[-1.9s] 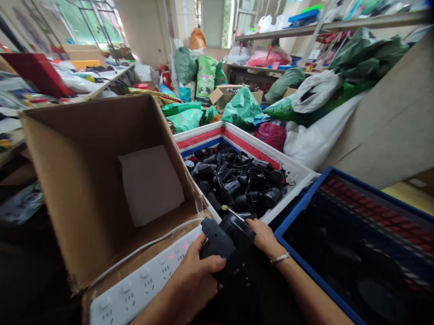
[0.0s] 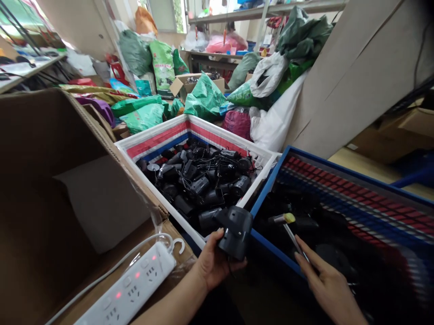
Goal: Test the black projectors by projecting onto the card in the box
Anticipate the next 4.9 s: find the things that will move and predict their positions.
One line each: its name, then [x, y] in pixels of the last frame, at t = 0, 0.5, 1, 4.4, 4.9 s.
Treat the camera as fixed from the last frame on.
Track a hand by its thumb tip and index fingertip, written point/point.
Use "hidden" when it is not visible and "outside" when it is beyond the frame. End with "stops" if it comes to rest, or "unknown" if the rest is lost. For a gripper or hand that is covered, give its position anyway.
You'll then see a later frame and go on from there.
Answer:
black projector with bracket: [235, 232] [207, 248] [203, 260] hidden hidden
small mallet with yellow tip: [297, 246] [232, 227] [212, 223] stops
left hand: [223, 229]/[236, 237] [196, 265]/[212, 251] [201, 286]/[183, 249] [132, 228]/[177, 222] outside/[133, 318]
right hand: [297, 255]/[294, 238] [239, 235]/[229, 226] [225, 222]/[222, 208] unknown

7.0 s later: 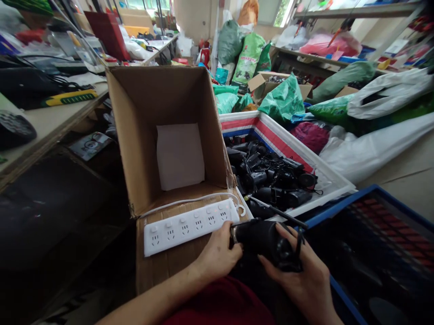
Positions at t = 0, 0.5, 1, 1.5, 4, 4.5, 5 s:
black projector with bracket: [260, 239] [227, 203] [176, 177] [178, 188] [185, 180] [188, 183] [192, 182]
left hand: [240, 245]/[242, 235] [211, 212]/[205, 208] [163, 197]/[156, 193] [156, 204]/[150, 198] [169, 191]/[161, 189] [170, 196]/[166, 190] [173, 199]/[167, 194]
right hand: [266, 255]/[276, 226] [289, 266]/[290, 225] [250, 215]/[249, 218] [229, 210]/[229, 214] unknown

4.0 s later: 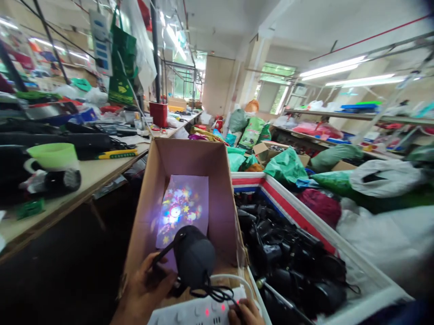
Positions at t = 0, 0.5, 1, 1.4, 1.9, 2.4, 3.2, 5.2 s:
black projector with bracket: [194, 255] [197, 263] [199, 257] [204, 261] [212, 271] [212, 277] [247, 314] hidden
left hand: [176, 272]/[166, 264] [176, 280]/[171, 268] [178, 284]/[171, 275] [185, 295]/[182, 288] [199, 307]/[189, 305] [204, 313]/[195, 302] outside unknown

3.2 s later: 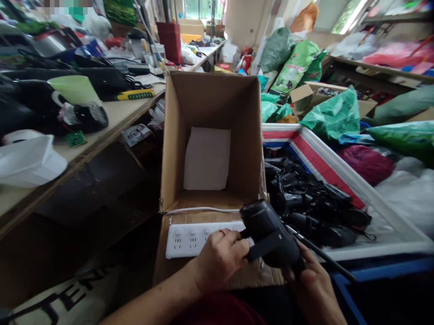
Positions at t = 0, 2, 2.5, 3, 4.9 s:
black projector with bracket: hidden hidden [295, 183] [350, 182] [234, 221]

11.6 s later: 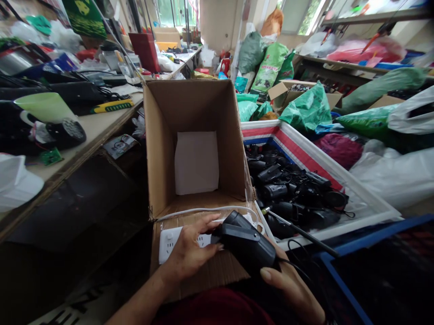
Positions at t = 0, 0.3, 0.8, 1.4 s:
black projector with bracket: [248, 244] [247, 244] [251, 250] [256, 260]
left hand: [220, 245]/[221, 216] [220, 244]/[220, 218] [226, 252]/[229, 231] [240, 272]/[251, 251]
right hand: [263, 267]/[254, 234] [259, 264]/[250, 236] [269, 289]/[247, 243] [259, 259]/[249, 245]

